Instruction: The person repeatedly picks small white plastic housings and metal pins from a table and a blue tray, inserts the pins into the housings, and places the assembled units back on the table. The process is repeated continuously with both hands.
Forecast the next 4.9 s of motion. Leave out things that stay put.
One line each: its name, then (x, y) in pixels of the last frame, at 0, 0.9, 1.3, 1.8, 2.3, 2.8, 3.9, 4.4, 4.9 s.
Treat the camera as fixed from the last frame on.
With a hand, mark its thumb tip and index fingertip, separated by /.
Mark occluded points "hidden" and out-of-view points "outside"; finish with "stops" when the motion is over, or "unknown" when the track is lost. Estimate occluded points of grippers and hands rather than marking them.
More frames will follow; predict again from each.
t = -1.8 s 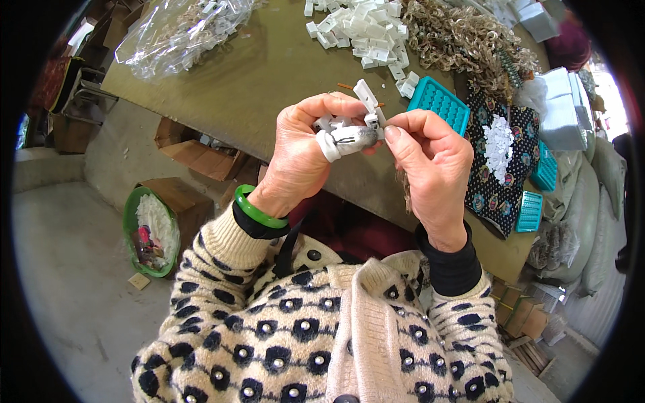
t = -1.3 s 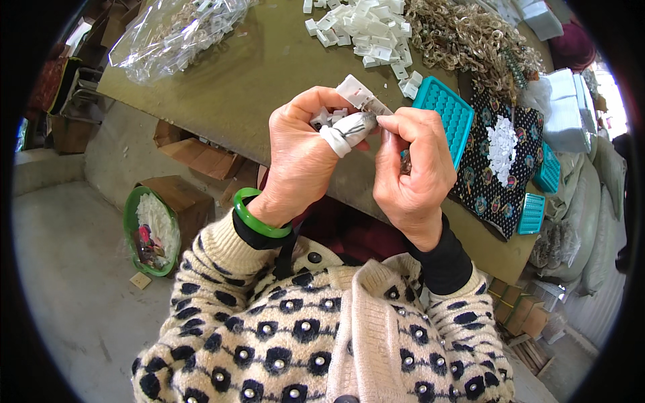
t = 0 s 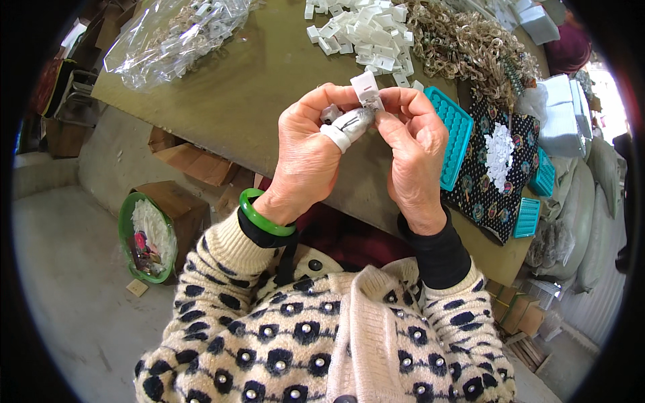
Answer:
white hinged plastic housing: (368, 95) (374, 104) (395, 129) (400, 134) (399, 133) (399, 132) (394, 115) (386, 117) (389, 119)
bunch of assembled white housings: (332, 114) (338, 118) (358, 139) (361, 145) (361, 146) (360, 145) hidden hidden hidden
left hand: (366, 117)/(361, 100) (364, 120)/(371, 96) (387, 144)/(390, 122) (393, 153)/(397, 126) (397, 157)/(397, 130) (397, 153)/(395, 132) (376, 131)/(385, 108) (370, 134)/(377, 117) (371, 133)/(379, 114)
right hand: (379, 112)/(379, 98) (436, 164)/(439, 156) (435, 160)/(438, 154) (433, 160)/(435, 154) (414, 152)/(409, 139) (409, 153)/(407, 145) (411, 127)/(417, 120) (396, 128)/(399, 118) (397, 128)/(401, 119)

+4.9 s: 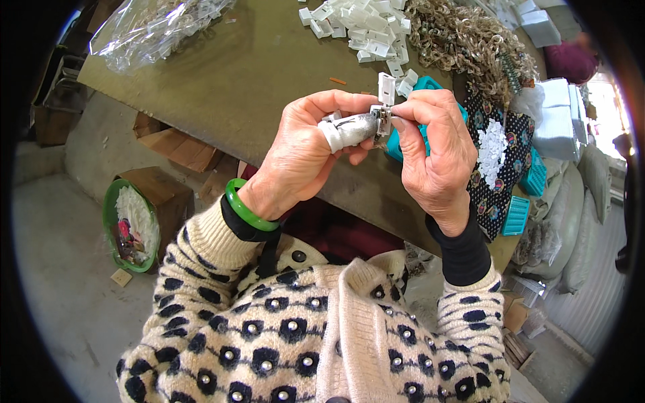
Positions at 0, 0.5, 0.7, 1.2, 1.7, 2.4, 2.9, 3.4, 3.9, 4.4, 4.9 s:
white hinged plastic housing: (384, 105) (393, 105) (391, 107) (378, 99) (376, 103) (382, 111) (366, 112) (350, 120) (363, 114) (369, 115) (380, 128)
bunch of assembled white housings: hidden (342, 114) (339, 115) (330, 116) (345, 142) (333, 124) (349, 141) (350, 139) (351, 137) (356, 139) (356, 145)
left hand: (364, 119)/(373, 100) (371, 117)/(383, 98) (370, 117)/(380, 101) (363, 116)/(371, 101) (347, 111)/(367, 99) (365, 124)/(371, 106) (345, 109)/(351, 106) (328, 94)/(338, 90) (339, 114)/(349, 97) (348, 119)/(357, 98) (358, 118)/(375, 103)
right hand: (392, 115)/(397, 106) (399, 115)/(407, 105) (397, 119)/(403, 112) (380, 105)/(380, 62) (389, 94)/(391, 74) (392, 101)/(400, 98) (357, 121)/(364, 92) (355, 126)/(360, 87) (489, 135)/(489, 129) (486, 124)/(486, 125) (460, 123)/(461, 110)

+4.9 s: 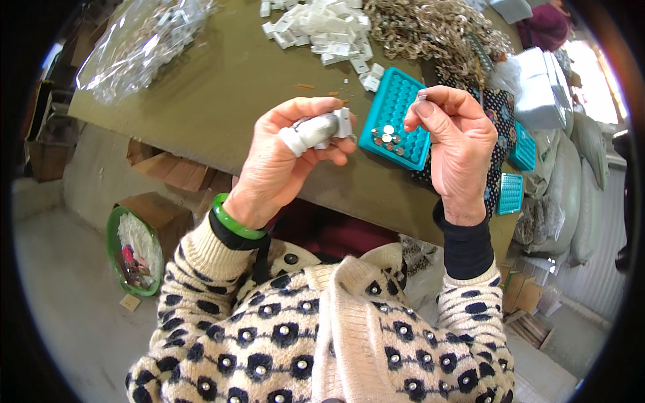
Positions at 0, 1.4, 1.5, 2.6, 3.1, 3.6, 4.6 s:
white hinged plastic housing: (343, 123) (341, 134) (339, 135) (245, 122) (249, 104) (270, 93) hidden
bunch of assembled white housings: (321, 142) (319, 157) (319, 157) (243, 131) (248, 119) (263, 114) (274, 106)
coiled wire with small metal contact board: hidden hidden hidden (296, 125) (295, 135) (355, 86) (342, 113)
left hand: (318, 116)/(336, 100) (329, 120)/(340, 117) (327, 120)/(341, 117) (225, 94)/(248, 80) (227, 83)/(248, 69) (250, 79)/(266, 80) (302, 92)/(305, 88)
right hand: (423, 104)/(422, 92) (359, 124)/(362, 122) (357, 123)/(360, 121) (306, 132)/(304, 119) (301, 144)/(306, 129) (396, 80)/(386, 73) (345, 88)/(347, 84)

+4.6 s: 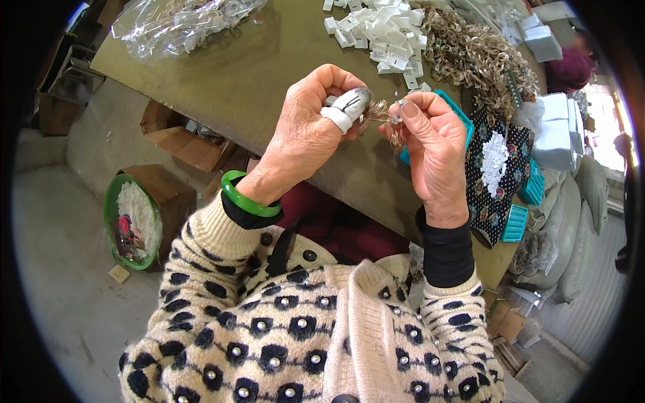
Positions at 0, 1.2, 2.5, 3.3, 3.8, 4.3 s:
bunch of assembled white housings: (334, 103) (354, 141) (327, 88) outside hidden hidden
coiled wire with small metal contact board: (396, 125) (397, 125) (408, 119) (407, 120) (385, 138) (382, 135)
left hand: (366, 97)/(367, 93) (367, 102)/(376, 101) (350, 56)/(358, 52) outside (375, 132)/(390, 107) (360, 131)/(368, 121)
right hand: (405, 102)/(405, 99) (413, 111)/(402, 108) (406, 119)/(409, 112) (403, 122)/(403, 110) (397, 134)/(380, 101) (384, 149)/(393, 107)

